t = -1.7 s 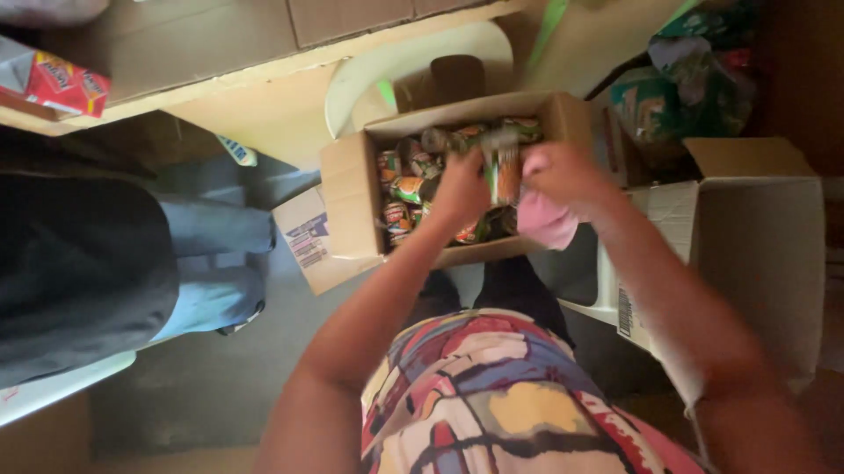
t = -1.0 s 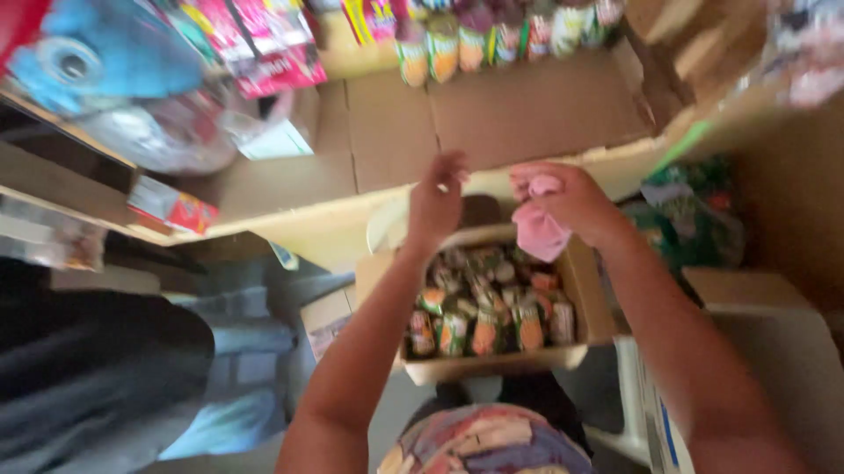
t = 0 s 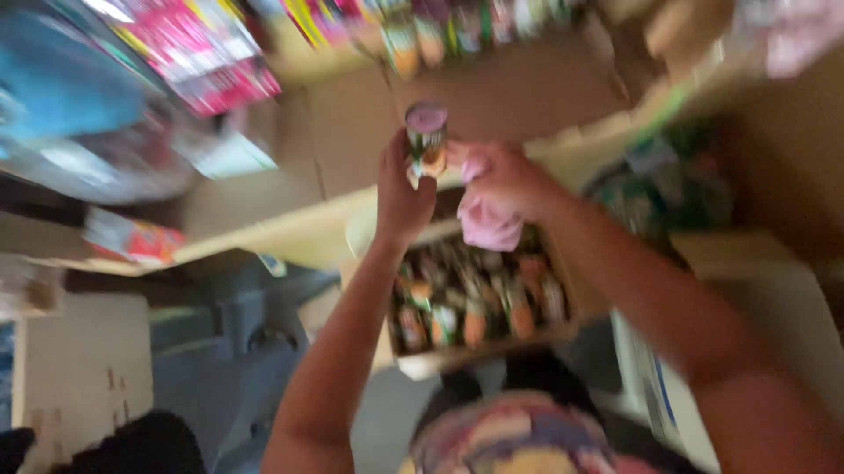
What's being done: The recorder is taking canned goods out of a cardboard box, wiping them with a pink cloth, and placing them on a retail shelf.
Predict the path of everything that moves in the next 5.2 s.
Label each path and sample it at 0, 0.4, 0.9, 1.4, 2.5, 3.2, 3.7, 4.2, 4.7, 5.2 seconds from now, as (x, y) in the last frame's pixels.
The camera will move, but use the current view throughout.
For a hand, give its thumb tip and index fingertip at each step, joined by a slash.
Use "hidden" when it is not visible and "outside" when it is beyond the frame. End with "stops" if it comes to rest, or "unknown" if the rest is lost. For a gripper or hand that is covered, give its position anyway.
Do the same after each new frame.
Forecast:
pink cloth: (488, 219) (579, 368) (571, 278) (452, 139) (552, 336) (513, 171) (466, 137) (498, 207) (509, 331) (511, 260)
green and orange can: (426, 138) (540, 313) (538, 299) stops
green and orange can: (401, 45) (401, 45) (401, 45) (405, 25) (518, 296) (496, 257) stops
green and orange can: (430, 38) (430, 38) (430, 38) (430, 38) (430, 38) (430, 38) (435, 41) (449, 130) (470, 278) (463, 260)
left hand: (426, 167)/(407, 124) (543, 340)/(519, 295) (511, 235)/(516, 225) (412, 72)/(395, 36) (513, 311)/(521, 292) (446, 143)/(451, 114) (437, 71)/(414, 45) (450, 149)/(431, 123) (479, 286)/(461, 285) (468, 225)/(468, 211)
right hand: (474, 197)/(451, 152) (556, 329)/(551, 328) (551, 250)/(537, 240) (438, 101)/(419, 65) (532, 304)/(518, 286) (507, 144)/(489, 113) (453, 101)/(441, 58) (491, 182)/(471, 153) (490, 297)/(478, 285) (500, 246)/(488, 221)

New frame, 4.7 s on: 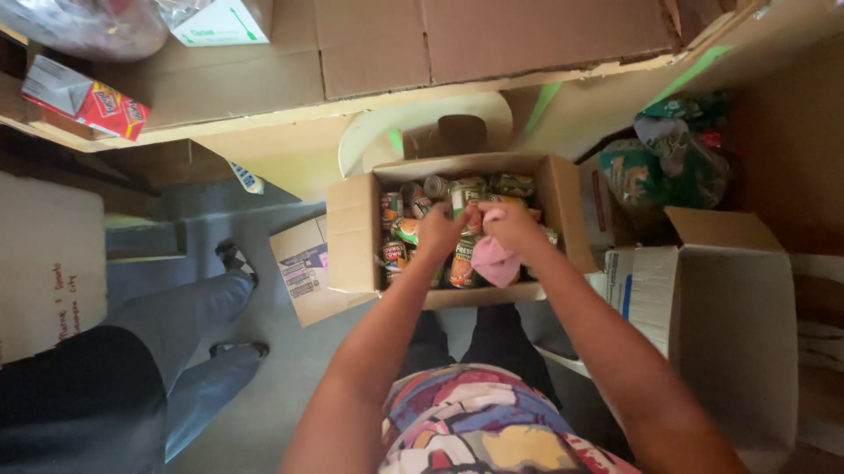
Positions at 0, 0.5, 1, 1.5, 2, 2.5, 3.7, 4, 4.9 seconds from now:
pink cloth: (496, 258) (510, 183) (502, 10) (503, 32) (492, 182) (473, 250) (531, 6) (557, 95) (537, 220)
green and orange can: (464, 200) (458, 180) stops
green can with yellow stripe: outside outside outside outside (457, 103) (440, 192) hidden hidden (434, 167)
red and green can: outside outside outside outside hidden hidden outside outside (521, 169)
left hand: (472, 210)/(452, 208) (471, 138)/(473, 122) outside outside (453, 103)/(434, 93) (450, 207)/(439, 205) outside outside (517, 158)/(524, 140)
right hand: (482, 223)/(470, 210) (502, 166)/(491, 138) outside outside (488, 153)/(478, 96) (464, 225)/(452, 202) outside (558, 61)/outside (541, 187)/(531, 156)

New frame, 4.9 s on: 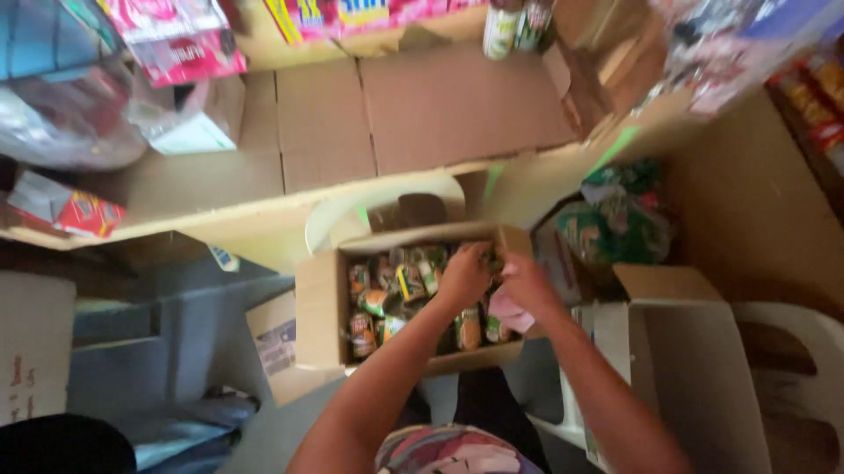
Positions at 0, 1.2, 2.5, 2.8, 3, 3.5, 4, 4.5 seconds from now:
pink cloth: (510, 309) (515, 180) (540, 100) (525, 82) (519, 94) (459, 230) (405, 301) (406, 243)
white and green can: (500, 30) (483, 101) (460, 241) stops
dark can with white lettering: (533, 24) (533, 24) (533, 24) (534, 2) (526, 17) (416, 168) (384, 254) hidden
left hand: (486, 254)/(491, 237) (480, 117)/(459, 88) (500, 40)/(504, 25) (522, 3)/outside (518, 8)/outside (416, 162)/(395, 148) (383, 262)/(366, 243) (392, 233)/(396, 226)
right hand: (511, 278)/(500, 249) (515, 141)/(502, 102) (554, 59)/(555, 24) (535, 19)/(532, 2) (528, 40)/(534, 3) (449, 194)/(431, 158) (385, 273)/(380, 250) (388, 197)/(393, 177)

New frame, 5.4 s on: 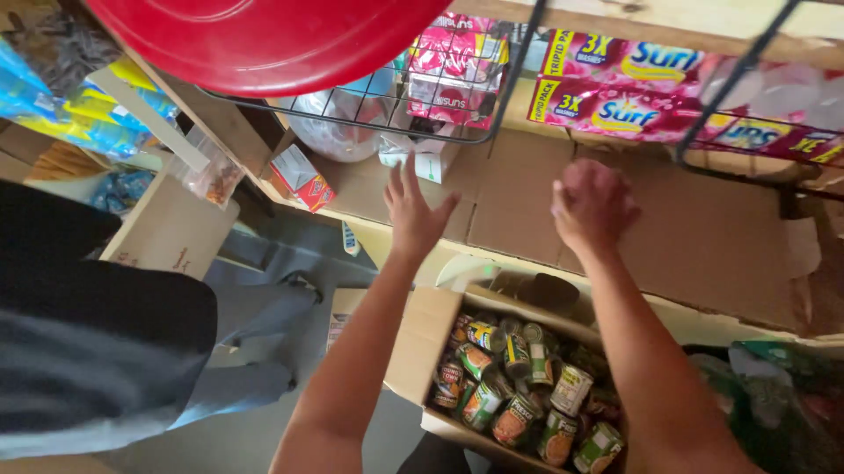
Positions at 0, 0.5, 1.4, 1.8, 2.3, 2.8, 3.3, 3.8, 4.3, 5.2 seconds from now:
pink cloth: (593, 188) (455, 220) (509, 158) (536, 127) (454, 147) (468, 122) (479, 103) (504, 146) (445, 131) (532, 217)
open white box: (418, 151) (430, 149) (404, 206) (386, 219) (406, 203) (413, 184) (408, 188) (406, 188) (417, 191) (429, 156)
left hand: (456, 191)/(411, 149) (442, 178)/(426, 154) (424, 249)/(395, 215) (404, 268)/(372, 235) (426, 253)/(397, 218) (428, 236)/(404, 199) (423, 237)/(398, 202) (425, 240)/(398, 204) (440, 241)/(407, 210) (452, 207)/(424, 171)
right hand: (553, 186)/(586, 165) (464, 232)/(449, 215) (470, 153)/(468, 140) (497, 134)/(492, 119) (453, 133)/(455, 124) (506, 42)/(499, 44) (474, 72)/(477, 86) (485, 159)/(490, 142) (456, 155)/(434, 142) (533, 236)/(523, 203)

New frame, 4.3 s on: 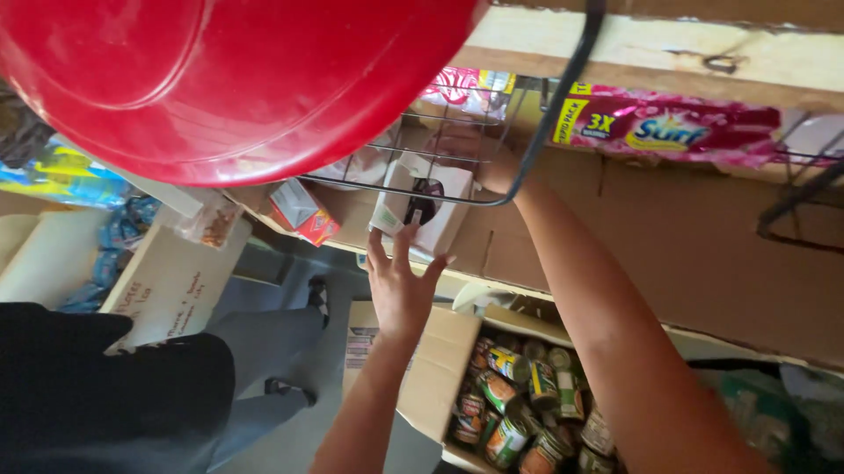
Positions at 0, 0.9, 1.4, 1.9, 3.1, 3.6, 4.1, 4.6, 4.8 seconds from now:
pink cloth: (451, 138) (545, 232) (430, 244) (291, 225) (465, 201) (561, 202) (681, 314) (722, 248) (545, 200)
open white box: (422, 204) (435, 164) (434, 149) stops
small red carton: (305, 213) (305, 213) (286, 215) (317, 219) (436, 115) stops
left hand: (446, 258)/(411, 226) (460, 219)/(429, 182) (340, 201)/(270, 197) (364, 233)/(297, 201) (444, 202)/(422, 166) (549, 278)/(548, 237) (588, 315)/(596, 280) (501, 285)/(493, 249) (491, 289)/(487, 256)
right hand: (463, 163)/(440, 150) (546, 252)/(535, 218) (423, 259)/(403, 246) (338, 203)/(315, 208) (458, 177)/(453, 171) (551, 214)/(563, 190) (666, 317)/(681, 302) (677, 251)/(718, 223) (526, 219)/(530, 200)

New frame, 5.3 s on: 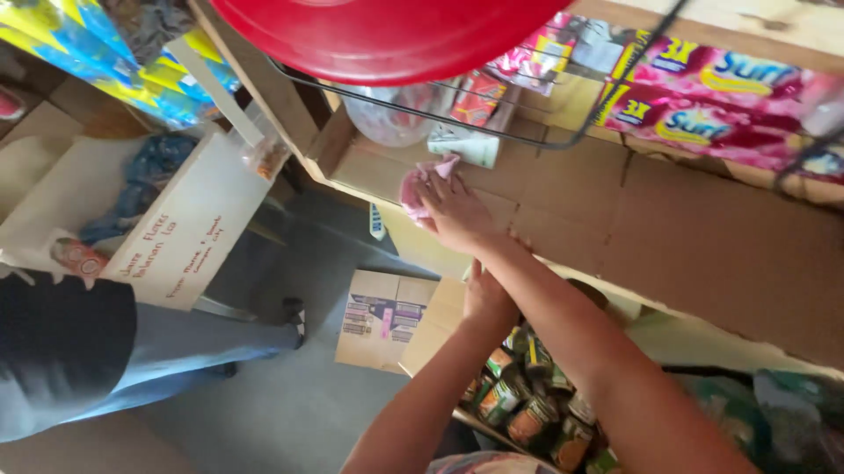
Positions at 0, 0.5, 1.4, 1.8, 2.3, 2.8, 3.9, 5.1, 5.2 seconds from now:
pink cloth: (422, 188) (339, 208) outside outside outside outside outside outside outside
left hand: (522, 290)/(526, 244) (538, 301)/(541, 258) (655, 268)/(664, 232) outside outside outside outside outside outside
right hand: (422, 221)/(417, 175) (358, 221)/(338, 209) outside outside outside outside outside outside outside

